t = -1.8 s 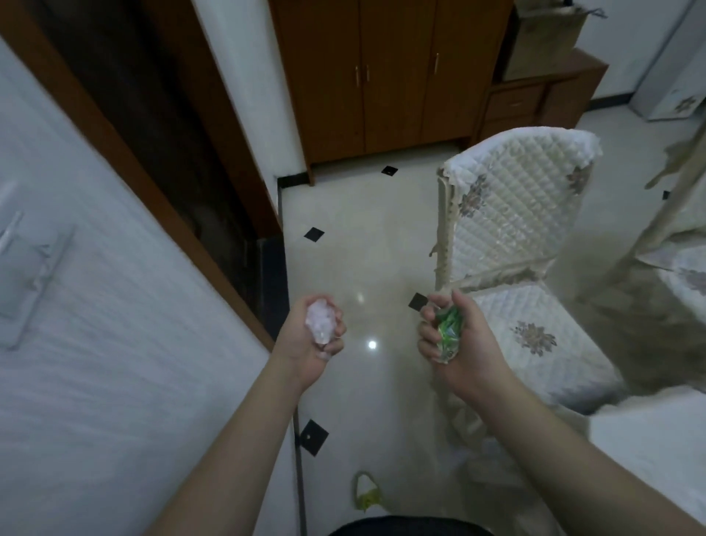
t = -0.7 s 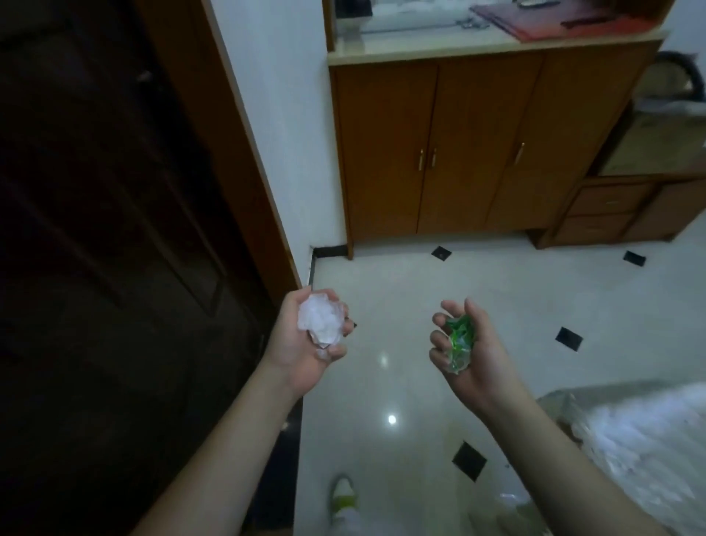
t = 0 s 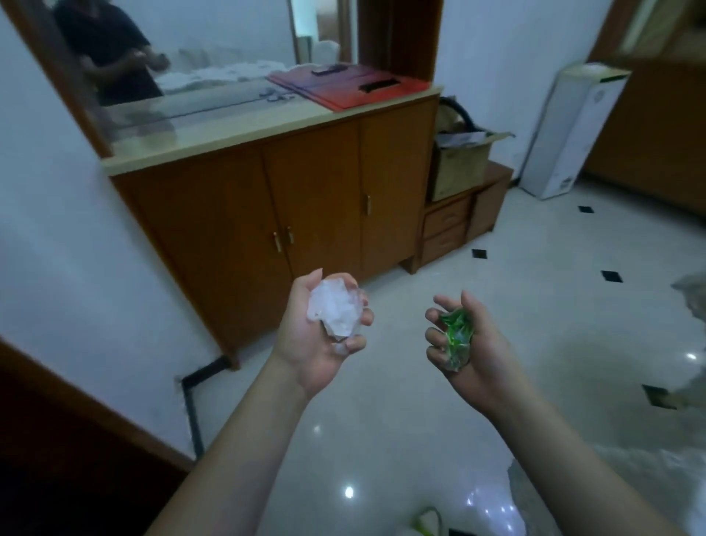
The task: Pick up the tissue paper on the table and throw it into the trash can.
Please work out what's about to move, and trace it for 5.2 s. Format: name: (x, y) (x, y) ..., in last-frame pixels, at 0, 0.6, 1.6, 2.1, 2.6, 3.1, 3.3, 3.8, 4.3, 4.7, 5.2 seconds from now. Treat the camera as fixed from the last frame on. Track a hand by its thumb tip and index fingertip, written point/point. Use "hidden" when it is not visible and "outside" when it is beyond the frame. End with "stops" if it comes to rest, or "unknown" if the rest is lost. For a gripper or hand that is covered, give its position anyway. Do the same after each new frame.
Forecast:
crumpled white tissue: (335, 306) (474, 164) (636, 102) (694, 102) outside outside outside outside outside outside outside
crumpled green plastic wrapper: (457, 337) (563, 198) outside outside outside outside outside outside outside outside outside
left hand: (325, 274)/(357, 292) (476, 147)/(491, 156) (647, 92)/(654, 96) (705, 93)/outside outside outside outside outside outside outside outside
right hand: (454, 293)/(432, 301) (568, 167)/(550, 175) outside outside outside outside outside outside outside outside outside

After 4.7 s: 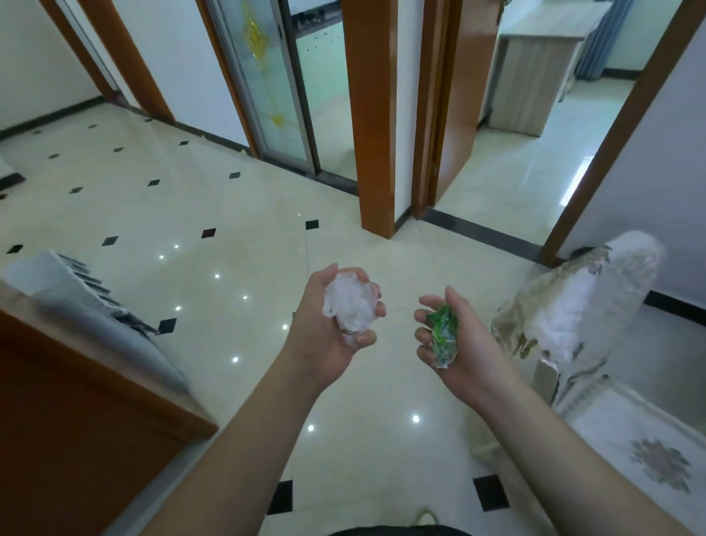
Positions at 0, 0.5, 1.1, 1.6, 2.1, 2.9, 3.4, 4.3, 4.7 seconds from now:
crumpled white tissue: (350, 302) (354, 221) (447, 161) (511, 129) (567, 126) (633, 190) (628, 216) (582, 278) (582, 282)
crumpled green plastic wrapper: (442, 335) (413, 210) (488, 135) (575, 94) (607, 76) outside (686, 190) (628, 246) (609, 264)
left hand: (349, 268)/(367, 282) (347, 164)/(360, 175) (450, 101)/(460, 110) (530, 62)/(533, 71) (583, 55)/(583, 63) (691, 125)/(686, 134) (664, 173)/(666, 171) (605, 250)/(619, 247) (608, 241)/(622, 237)
right hand: (439, 290)/(417, 303) (414, 182)/(398, 193) (498, 117)/(483, 123) (590, 79)/(574, 82) (626, 63)/(612, 66) outside (689, 180)/(687, 186) (610, 259)/(628, 260) (616, 250)/(631, 252)

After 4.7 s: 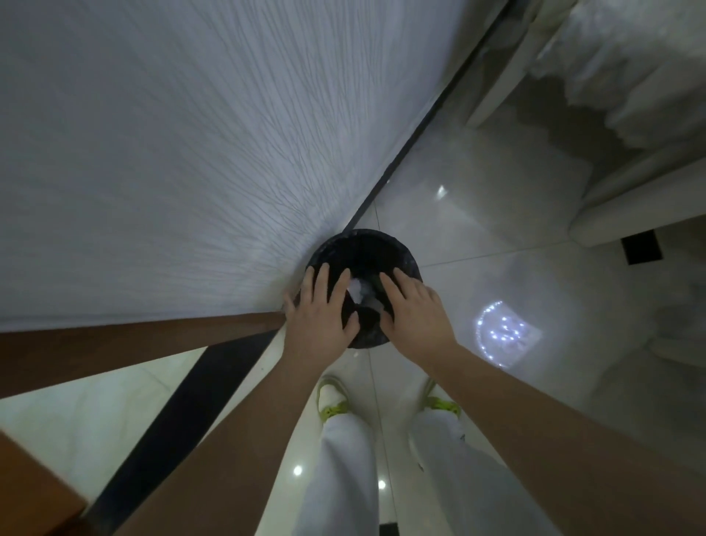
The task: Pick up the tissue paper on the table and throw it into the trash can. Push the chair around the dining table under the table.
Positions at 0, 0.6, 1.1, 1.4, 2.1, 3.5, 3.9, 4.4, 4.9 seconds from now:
left hand: (352, 315)/(340, 272) (275, 420)/(228, 286) unknown
right hand: (385, 310)/(387, 274) (415, 417)/(439, 282) unknown

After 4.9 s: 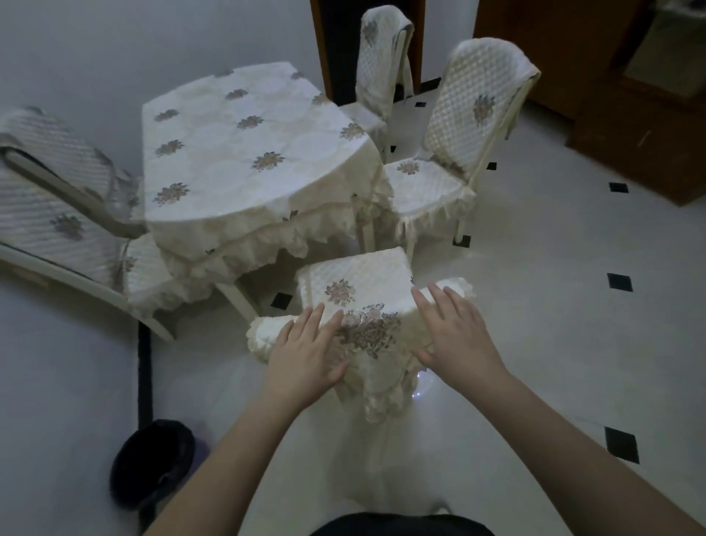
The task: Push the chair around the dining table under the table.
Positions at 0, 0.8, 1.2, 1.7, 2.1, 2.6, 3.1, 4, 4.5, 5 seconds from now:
dining chair with quilted cream cover: (364, 326) (371, 338) (370, 334) (369, 336) (357, 332) (328, 317) (323, 296) (308, 272) (309, 263) (310, 262)
left hand: (348, 359)/(336, 311) (314, 351)/(319, 312) (305, 343)/(314, 331) (299, 348)/(306, 336) (288, 332)/(292, 327) (269, 323)/(269, 311) (264, 302)/(266, 290) (254, 265)/(255, 258) (259, 258)/(260, 256) (263, 267)/(256, 252)
right hand: (408, 342)/(416, 285) (388, 331)/(382, 283) (430, 325)/(417, 303) (430, 315)/(412, 306) (418, 304)/(402, 292) (381, 267)/(360, 261) (373, 252)/(354, 244) (345, 229)/(332, 224) (347, 224)/(335, 220) (346, 227)/(337, 215)

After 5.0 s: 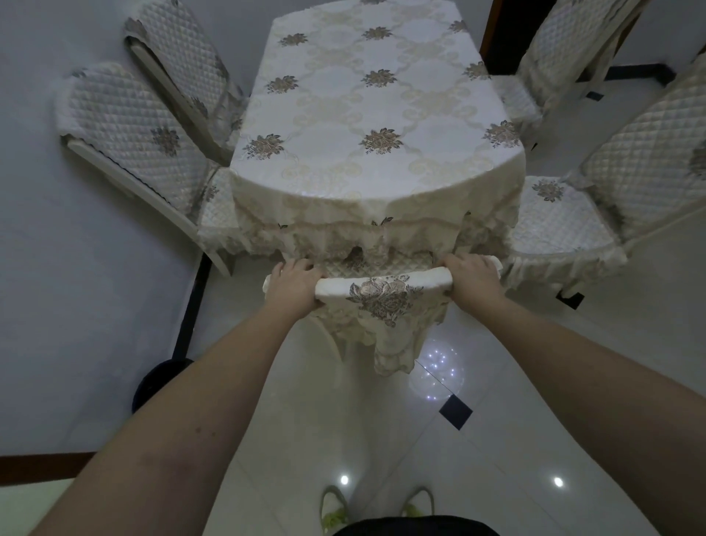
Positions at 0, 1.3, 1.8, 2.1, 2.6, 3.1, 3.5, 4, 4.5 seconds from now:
left hand: (325, 303)/(324, 277) (380, 348)/(380, 307) (506, 355)/(503, 307) (540, 390)/(542, 337) outside outside outside outside outside
right hand: (447, 290)/(442, 268) (465, 327)/(479, 286) (613, 392)/(624, 341) outside outside outside outside outside outside

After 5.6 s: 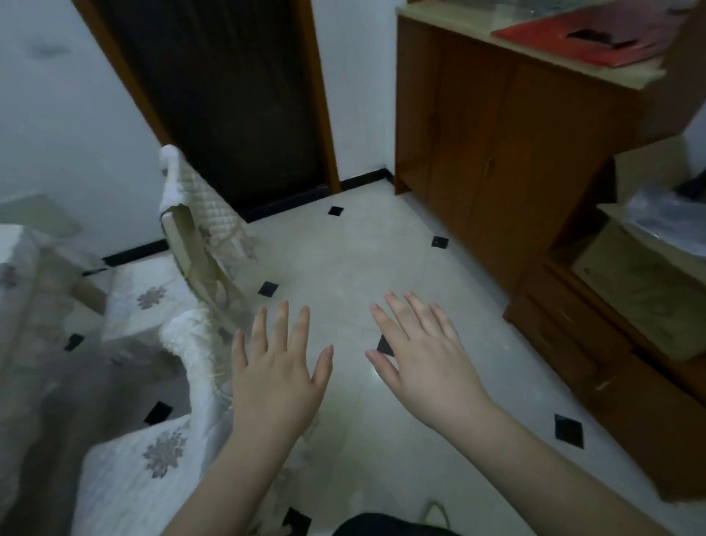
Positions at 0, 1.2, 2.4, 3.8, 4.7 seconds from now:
dining chair with quilted cream cover: (188, 425) (188, 425) (200, 461) (215, 394) (149, 410)
left hand: (326, 346)/(298, 313) (206, 351)/(169, 381) (221, 442)/(203, 454) (230, 394)/(223, 391) (136, 415)/(121, 416)
right hand: (372, 349)/(380, 313) (205, 304)/(181, 300) (227, 379)/(207, 381) (217, 284)/(217, 287) (139, 303)/(131, 309)

